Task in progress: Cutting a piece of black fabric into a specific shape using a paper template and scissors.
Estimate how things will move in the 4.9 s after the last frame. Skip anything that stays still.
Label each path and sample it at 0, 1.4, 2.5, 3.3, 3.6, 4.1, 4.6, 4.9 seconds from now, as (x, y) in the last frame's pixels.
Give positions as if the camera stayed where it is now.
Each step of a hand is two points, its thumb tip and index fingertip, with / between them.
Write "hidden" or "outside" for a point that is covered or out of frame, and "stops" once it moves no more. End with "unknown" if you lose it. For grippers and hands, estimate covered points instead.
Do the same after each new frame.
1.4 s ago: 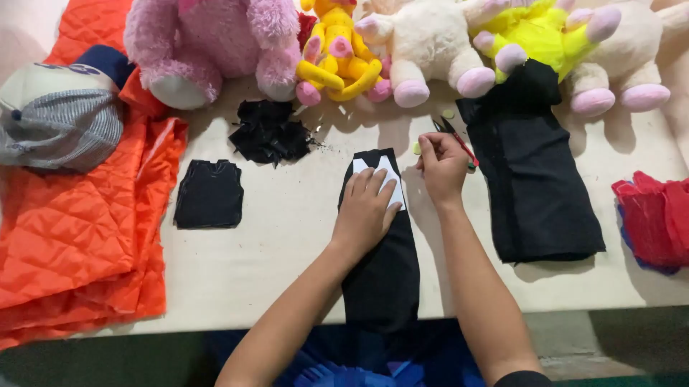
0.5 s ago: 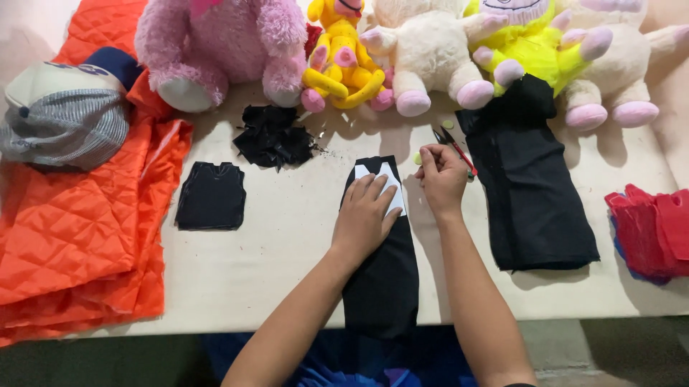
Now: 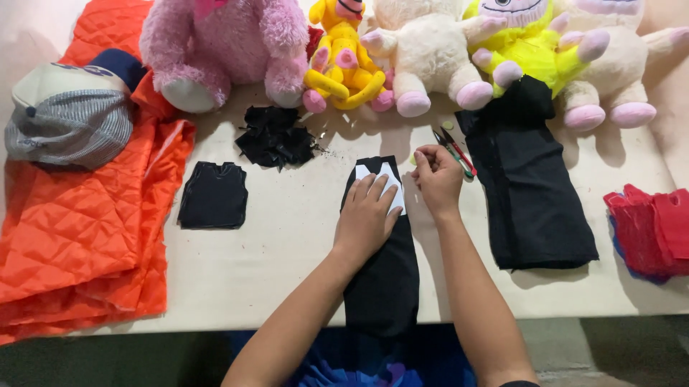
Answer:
yellow tailor's chalk: (415, 159) (406, 190) (407, 178) (400, 178) (397, 172) (396, 167) (395, 166) (392, 159)
right hand: (418, 152)/(415, 152) (409, 184)/(409, 181) (410, 177)/(407, 171) (404, 175)/(402, 174) (399, 169)/(399, 168) (396, 168)/(397, 166) (396, 168)/(398, 165) (392, 160)/(395, 157)

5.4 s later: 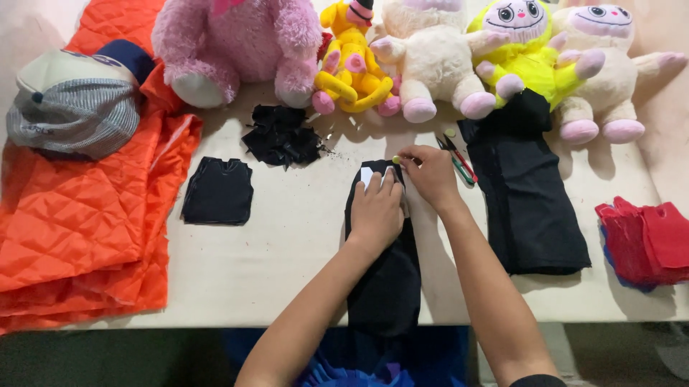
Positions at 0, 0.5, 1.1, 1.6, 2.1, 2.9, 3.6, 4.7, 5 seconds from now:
yellow tailor's chalk: (396, 160) (391, 162) (391, 162) (390, 164) (387, 166) (389, 156) (389, 166) (381, 174) (382, 170)
left hand: (397, 207)/(396, 188) (396, 207)/(398, 187) (399, 206)/(398, 184) (401, 204)/(399, 181) (399, 206)/(398, 181) (397, 206)/(399, 187) (395, 210)/(398, 188) (392, 217)/(395, 188) (390, 219)/(396, 187)
right hand: (401, 160)/(398, 152) (396, 161)/(391, 158) (396, 160)/(395, 157) (396, 157)/(393, 157) (394, 160)/(393, 167) (394, 158)/(389, 155) (391, 159)/(393, 162) (386, 164)/(386, 172) (387, 163)/(386, 167)

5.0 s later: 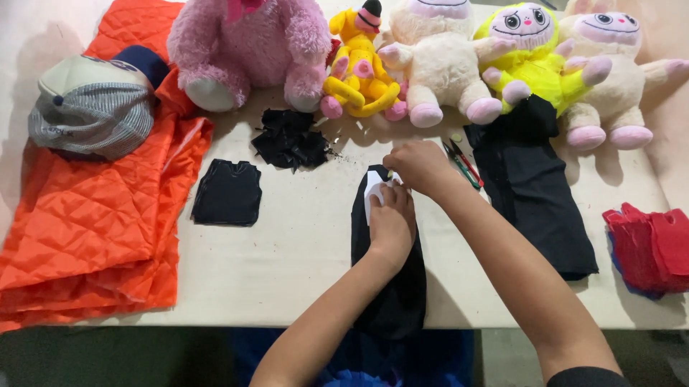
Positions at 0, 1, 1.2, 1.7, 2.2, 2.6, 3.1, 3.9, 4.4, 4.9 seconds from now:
yellow tailor's chalk: (390, 174) (387, 176) (387, 172) (385, 173) (384, 172) (385, 168) (405, 152) (388, 165) (378, 167) (368, 166)
left hand: (397, 223)/(404, 191) (400, 221)/(403, 192) (400, 223)/(404, 191) (405, 221)/(402, 195) (404, 224)/(402, 200) (402, 222)/(402, 197) (404, 214)/(402, 191) (405, 209)/(406, 189) (401, 212)/(409, 188) (408, 208)/(407, 186)
right hand: (394, 167)/(394, 171) (392, 174)/(390, 174) (391, 177)/(391, 172) (388, 178)/(387, 174) (387, 175)/(387, 172) (389, 169)/(387, 167) (408, 157)/(410, 152) (394, 163)/(392, 159) (385, 164)/(383, 163) (372, 164)/(375, 165)

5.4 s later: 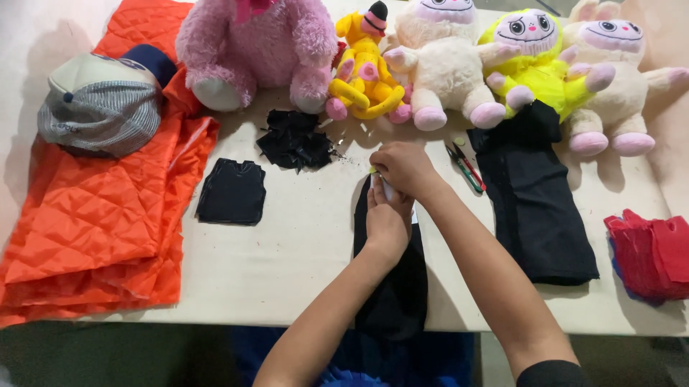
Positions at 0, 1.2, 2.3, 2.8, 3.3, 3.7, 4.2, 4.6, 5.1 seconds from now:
right hand: (376, 166)/(381, 168) (377, 161)/(374, 160) (370, 165)/(373, 167) (368, 178)/(369, 181) (369, 169)/(369, 172) (367, 186)/(368, 184) (365, 201)/(367, 198) (370, 175)/(371, 174) (385, 149)/(381, 149)

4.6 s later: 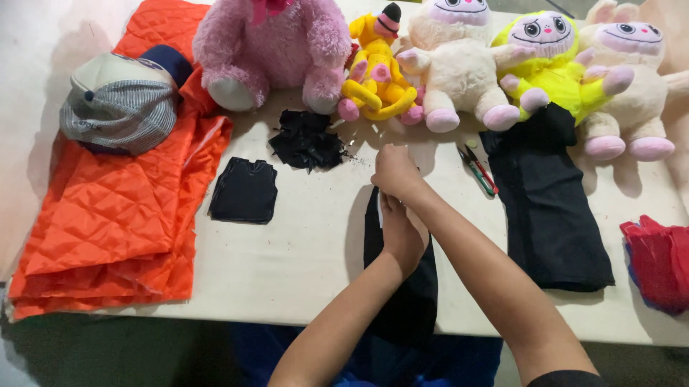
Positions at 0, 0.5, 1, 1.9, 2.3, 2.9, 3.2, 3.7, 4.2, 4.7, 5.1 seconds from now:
yellow tailor's chalk: hidden hidden (444, 185) (432, 207) (432, 211) (442, 215) (431, 225) (425, 226) (404, 227) (386, 227) (388, 227)
left hand: (416, 214)/(414, 193) (417, 218)/(417, 187) (413, 214)/(414, 195) (412, 220)/(414, 197) (412, 219)/(413, 195) (400, 214)/(412, 195) (394, 211)/(413, 195) (389, 208)/(413, 195) stops
right hand: (381, 177)/(381, 177) (395, 152)/(391, 151) (450, 180)/(446, 176) (439, 203)/(437, 198) (438, 208)/(435, 205) (447, 213)/(441, 204) (436, 226)/(429, 221) (431, 223)/(428, 218) (408, 224)/(408, 220) (390, 225)/(393, 230) (393, 225)/(390, 229)

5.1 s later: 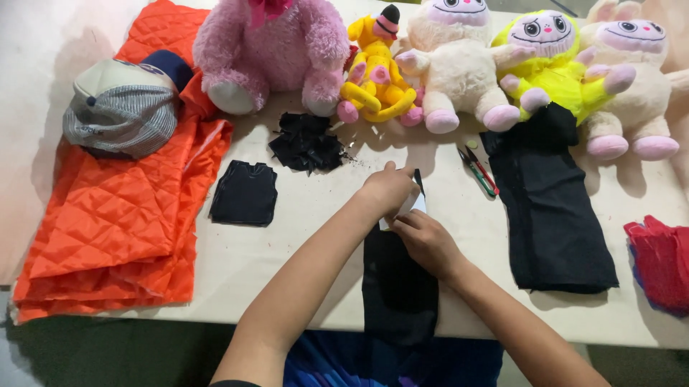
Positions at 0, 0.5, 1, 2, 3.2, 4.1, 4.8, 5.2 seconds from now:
white paper template: (411, 204) (411, 204) (411, 204) (411, 204) (399, 210) (367, 217) (396, 209) (420, 177)
yellow tailor's chalk: (386, 227) (427, 226) (434, 223) (408, 227) (409, 217) (430, 195) (406, 204) (432, 173)
left hand: (387, 208)/(411, 199) (385, 210)/(411, 195) (383, 217)/(410, 196) (379, 215)/(411, 196) (398, 195)/(407, 193) (384, 240)/(375, 213) (403, 204)/(397, 187) (382, 188)/(380, 183)
right hand: (391, 224)/(388, 228) (435, 224)/(428, 223) (441, 219)/(435, 219) (410, 227)/(410, 222) (413, 217)/(413, 217) (438, 197)/(437, 197) (412, 203)/(412, 201) (437, 172)/(441, 171)

